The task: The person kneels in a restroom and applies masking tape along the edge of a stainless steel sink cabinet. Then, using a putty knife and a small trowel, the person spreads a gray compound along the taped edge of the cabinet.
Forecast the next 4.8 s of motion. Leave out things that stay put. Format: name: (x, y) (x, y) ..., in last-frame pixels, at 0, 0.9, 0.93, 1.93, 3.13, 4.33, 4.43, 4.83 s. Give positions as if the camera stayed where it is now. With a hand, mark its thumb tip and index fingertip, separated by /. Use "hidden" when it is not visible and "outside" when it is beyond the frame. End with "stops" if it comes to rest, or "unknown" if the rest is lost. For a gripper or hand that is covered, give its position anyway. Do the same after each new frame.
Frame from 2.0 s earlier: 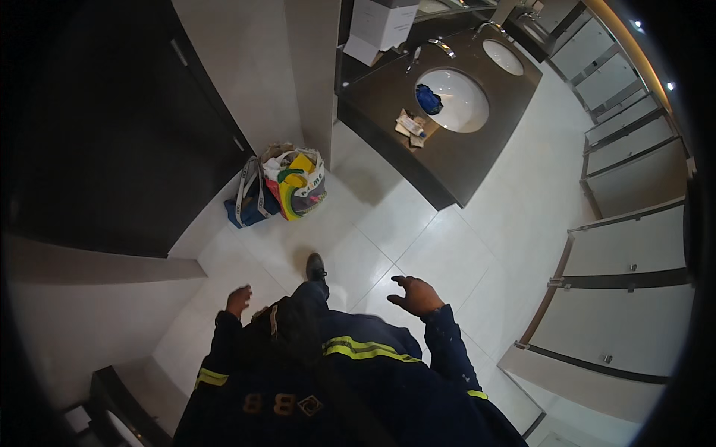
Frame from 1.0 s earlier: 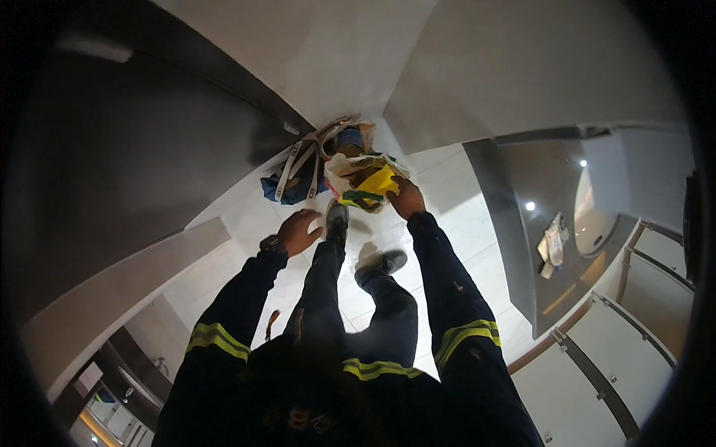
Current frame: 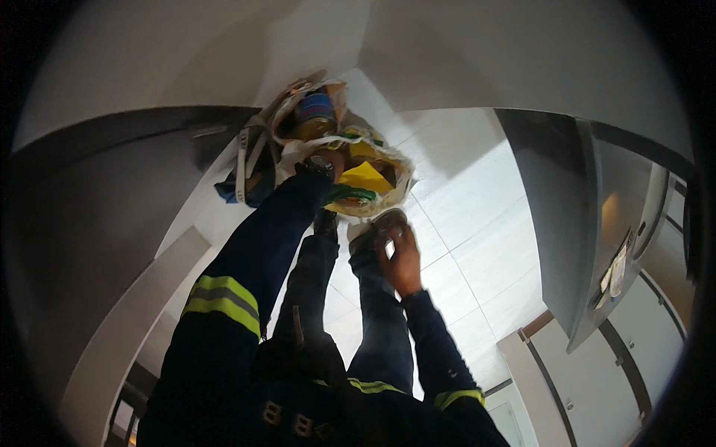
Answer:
white printed plastic sack: (352, 177) (355, 159) (354, 160) (361, 158) stops
left hand: (332, 165)/(330, 158) (331, 151)/(323, 142) (330, 149)/(321, 140) (332, 290)/(324, 273) (438, 347)/(434, 335) (631, 282)/(644, 273) (632, 286)/(646, 280) (633, 298)/(641, 287)
right hand: (378, 244)/(379, 225) (411, 357)/(418, 345) (414, 360)/(421, 348) (376, 428)/(372, 422) (474, 372)/(471, 364) (586, 262)/(571, 238) (586, 262)/(571, 237) (581, 268)/(579, 246)

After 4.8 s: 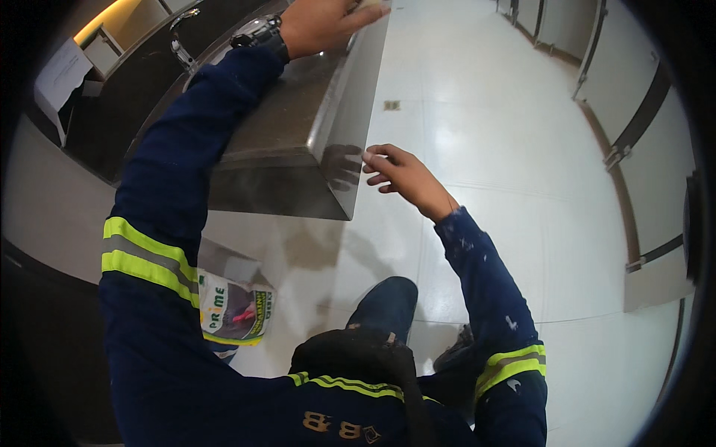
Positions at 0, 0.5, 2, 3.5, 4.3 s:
roll of masking tape: (374, 7) hidden (499, 121) (502, 101) (502, 84)
left hand: (383, 4)/outside outside (498, 152)/(499, 128) (507, 98)/(505, 69) (524, 80)/(503, 62)
right hand: (364, 153)/(367, 153) (330, 169)/(366, 94) (517, 135)/(509, 115) (543, 120)/(516, 98) (513, 127)/(511, 96)

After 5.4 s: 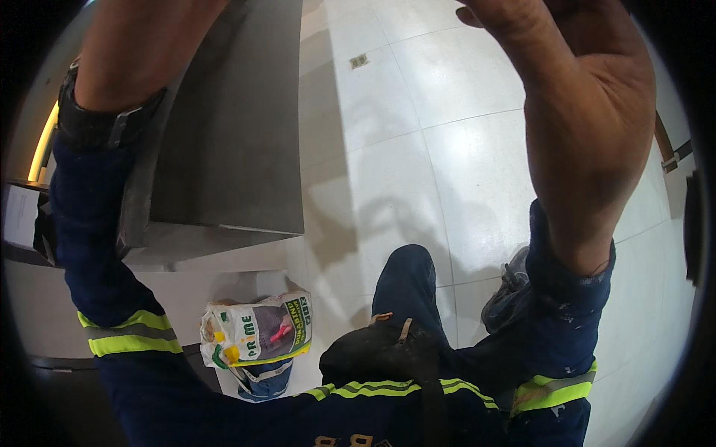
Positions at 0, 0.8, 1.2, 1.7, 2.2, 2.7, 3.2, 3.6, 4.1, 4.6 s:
right hand: (411, 10)/outside (402, 18)/outside (437, 20)/outside (456, 8)/outside outside (465, 15)/outside outside (420, 3)/outside (440, 15)/outside (413, 12)/outside

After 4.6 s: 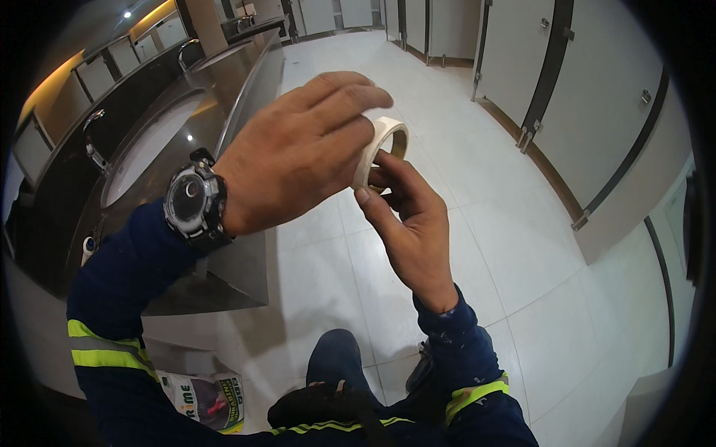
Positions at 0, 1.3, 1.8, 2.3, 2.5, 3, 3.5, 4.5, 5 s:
roll of masking tape: (380, 154) (264, 260) (259, 283) (297, 264) (283, 238) (300, 290) (273, 291) stops
left hand: (350, 148)/(352, 139) (233, 233)/(220, 223) (157, 314)/(147, 221) (259, 221)/(231, 203) (217, 173)/(189, 187) (218, 229)/(204, 218) (239, 247)/(222, 234) (154, 288)/(200, 235) (148, 312)/(162, 262)
right hand: (364, 189)/(368, 151) (268, 264)/(267, 267) (220, 265)/(223, 266) (258, 226)/(257, 220) (306, 220)/(279, 155) (269, 266)/(270, 265) (250, 257)/(241, 236) (214, 252)/(202, 247) (215, 252)/(214, 254)

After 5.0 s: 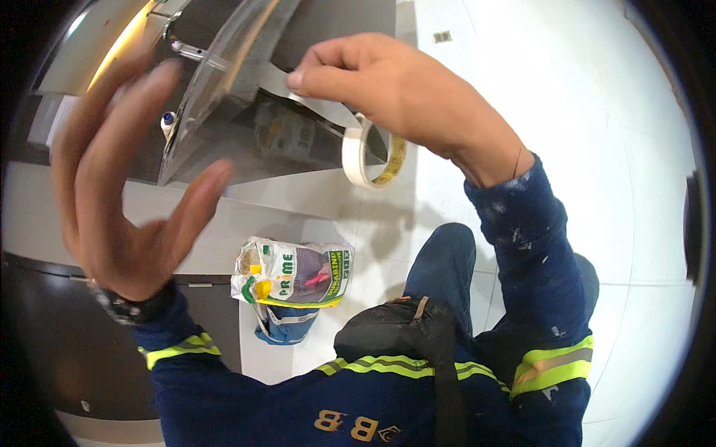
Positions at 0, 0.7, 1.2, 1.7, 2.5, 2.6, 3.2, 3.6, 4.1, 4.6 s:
roll of masking tape: (374, 153) (367, 162) (371, 162) (363, 155) (404, 167) (405, 170) (404, 169) (398, 174) stops
left hand: (183, 182)/(160, 108) (257, 190)/(256, 103) (254, 182)/(242, 90) (238, 182)/(259, 101) (225, 173)/(262, 102) (224, 174)/(262, 101) (218, 179)/(260, 99) (220, 179)/(254, 101) (219, 174)/(254, 101) (213, 174)/(248, 101)
right hand: (275, 92)/(287, 101) (266, 98)/(280, 106) (270, 99)/(281, 106) (345, 141)/(374, 102) (399, 147)/(405, 138) (398, 149)/(403, 138) (348, 137)/(382, 155) (344, 143)/(379, 163) stops

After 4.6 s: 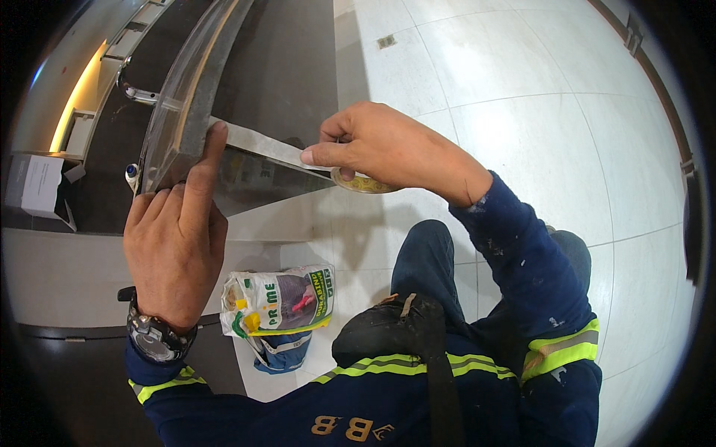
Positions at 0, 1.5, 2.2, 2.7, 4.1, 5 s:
roll of masking tape: (364, 178) (368, 182) (382, 190) (380, 193) (375, 195) (371, 195)
left hand: (192, 202)/(215, 129) (269, 216)/(300, 163) (254, 201)/(285, 152) (249, 200)/(288, 148) (251, 202)/(281, 153) (251, 207)/(280, 152)
right hand: (309, 156)/(342, 174) (314, 159)/(341, 171) (356, 178)/(363, 173) (346, 178)/(349, 181) (338, 181)/(346, 189) (335, 181)/(343, 188)

